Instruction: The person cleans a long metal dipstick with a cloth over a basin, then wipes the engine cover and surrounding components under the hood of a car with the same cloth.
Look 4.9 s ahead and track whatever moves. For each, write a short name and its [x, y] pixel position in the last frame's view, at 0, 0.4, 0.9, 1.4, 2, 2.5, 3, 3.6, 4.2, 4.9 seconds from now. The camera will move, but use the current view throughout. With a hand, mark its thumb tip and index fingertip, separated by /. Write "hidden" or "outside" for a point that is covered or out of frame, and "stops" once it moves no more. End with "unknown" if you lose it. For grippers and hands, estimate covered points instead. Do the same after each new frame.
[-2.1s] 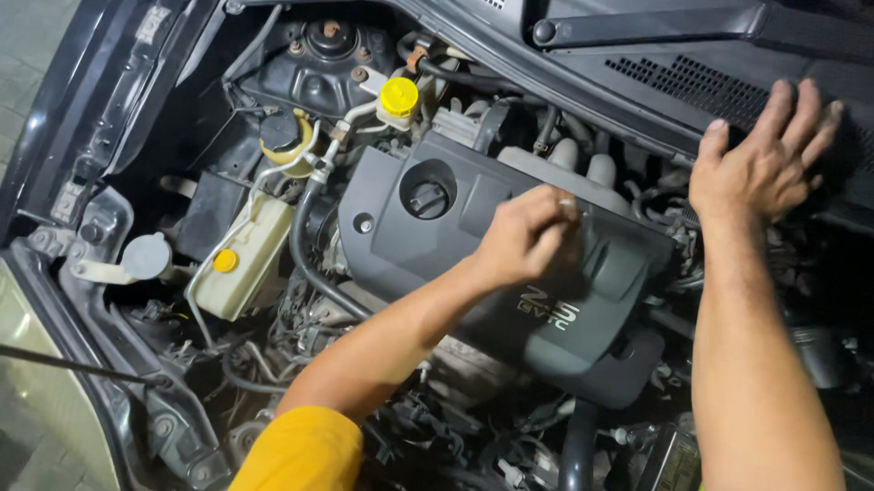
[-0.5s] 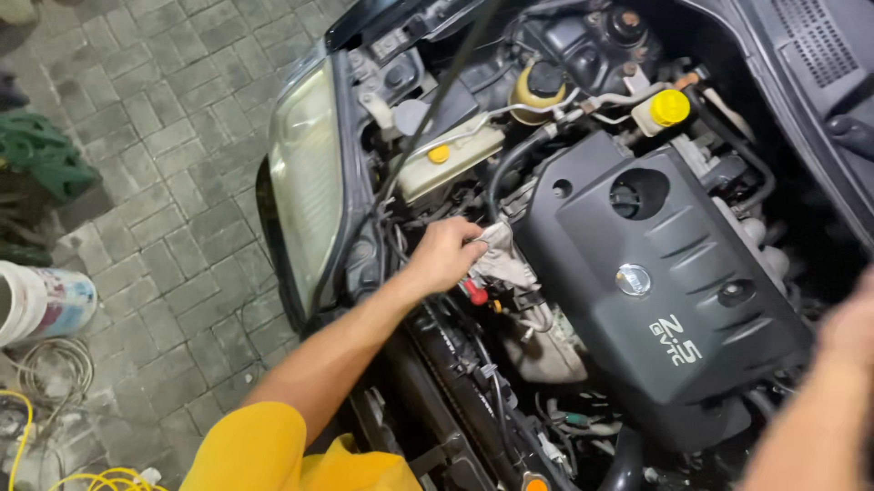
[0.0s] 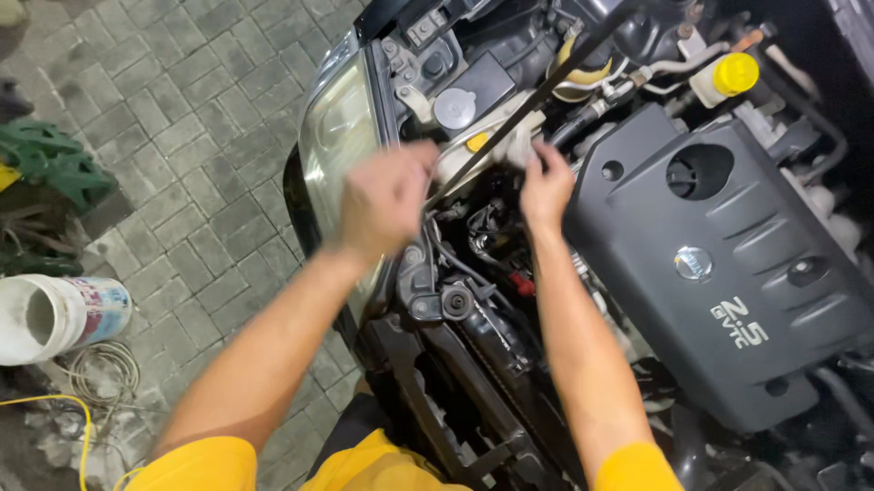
small grey-white cloth: [523, 142] [466, 163] [518, 168] [430, 198] [411, 136] [422, 156] [435, 240] [477, 315] [475, 249] [533, 225]
left hand: [426, 167]/[445, 170] [426, 104]/[424, 64] [427, 113]/[421, 97] [420, 100]/[419, 91] [418, 94]/[422, 81] [414, 94]/[422, 73] [416, 101]/[422, 88] [413, 104]/[420, 94] [409, 104]/[411, 98] [412, 103]/[413, 97]
right hand: [531, 156]/[533, 143] [466, 191]/[461, 161] [515, 184]/[517, 172] [433, 203]/[426, 202] [406, 150]/[391, 140] [412, 173]/[420, 184] [440, 247]/[438, 246] [495, 326]/[489, 324] [474, 259]/[464, 251] [537, 222]/[537, 245]

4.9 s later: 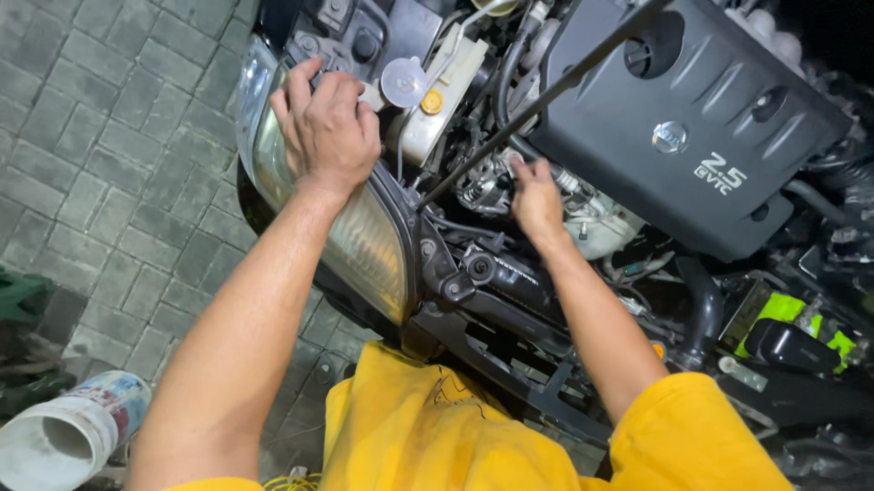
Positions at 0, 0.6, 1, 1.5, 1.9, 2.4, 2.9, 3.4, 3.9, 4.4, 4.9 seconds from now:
small grey-white cloth: [511, 164] [527, 60] [523, 143] [589, 199] [597, 221] [546, 284] [534, 263] [593, 314] [600, 314] [561, 322] [519, 310]
right hand: [514, 159]/[522, 180] [526, 66]/[537, 55] [524, 154]/[525, 139] [605, 219]/[601, 198] [602, 239]/[601, 214] [557, 305]/[551, 276] [512, 273]/[516, 264] [593, 337]/[582, 326] [597, 345]/[592, 321] [542, 337]/[533, 324] [490, 354]/[487, 323]

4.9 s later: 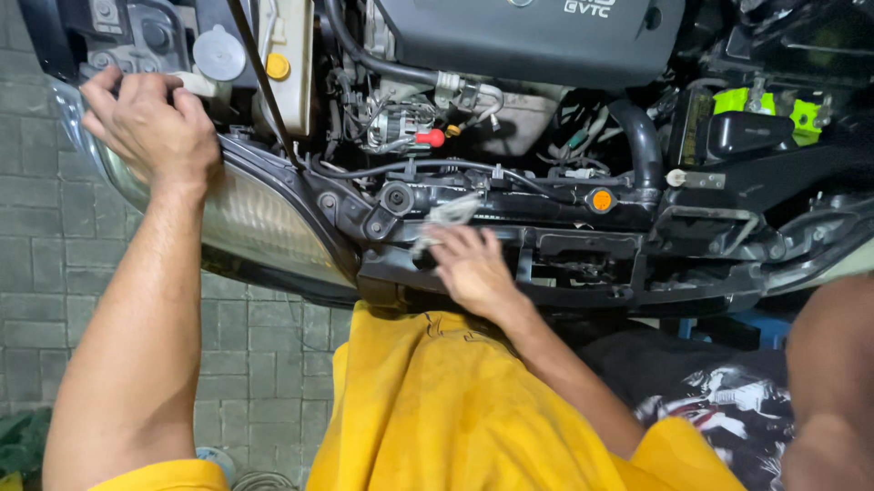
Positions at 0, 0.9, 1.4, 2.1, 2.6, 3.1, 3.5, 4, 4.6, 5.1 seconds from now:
small grey-white cloth: [448, 220] [430, 250] [474, 251] [569, 257] [573, 263] [633, 258] [648, 218] [714, 219] [752, 241] [754, 273]
left hand: [179, 98]/[177, 88] [187, 98]/[180, 86] [176, 98]/[176, 92] [160, 88]/[166, 82] [156, 91]/[155, 93] [210, 201]/[199, 193] [561, 263]/[578, 254] [656, 273]/[659, 263] [630, 272]/[640, 259] [611, 298]/[620, 286]
right hand: [439, 272]/[425, 246] [396, 287]/[415, 260] [444, 281]/[469, 253] [577, 267]/[573, 264] [559, 254]/[572, 274] [651, 261]/[655, 256] [658, 238]/[665, 238] [690, 225]/[715, 214] [740, 269]/[740, 252] [739, 288]/[743, 278]

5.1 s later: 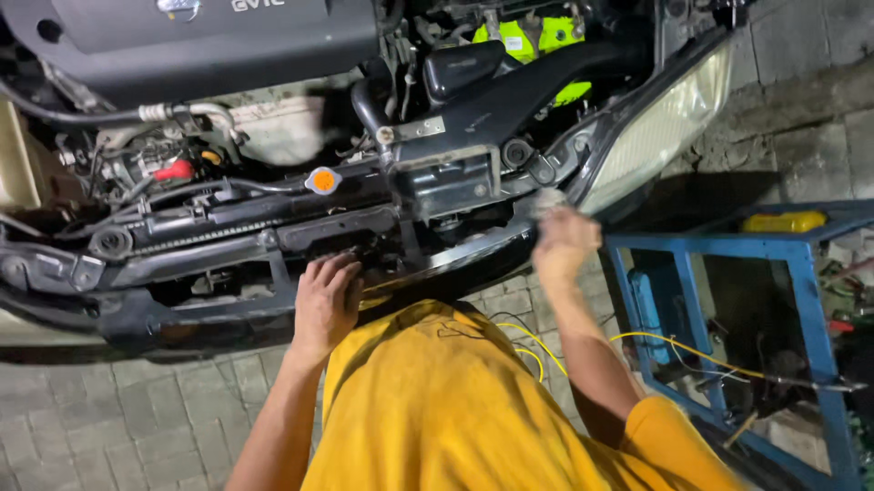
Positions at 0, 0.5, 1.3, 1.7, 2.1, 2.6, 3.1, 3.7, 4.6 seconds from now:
small grey-white cloth: [548, 203] [548, 196] [574, 137] [597, 123] [688, 41] [699, 28] [626, 5] [531, 71] [417, 45]
left hand: [357, 278]/[358, 263] [376, 282]/[374, 266] [369, 299]/[367, 277] [373, 284]/[371, 270] [403, 272]/[404, 262] [465, 254]/[466, 246] [482, 190]/[472, 164] [432, 204]/[407, 171] [357, 273]/[346, 249]
right hand: [540, 223]/[541, 212] [544, 241]/[543, 213] [552, 175]/[567, 153] [589, 163]/[595, 147] [712, 50]/[706, 44] [654, 96]/[647, 82] [626, 29]/[630, 13] [532, 75]/[522, 65] [453, 57]/[440, 61]

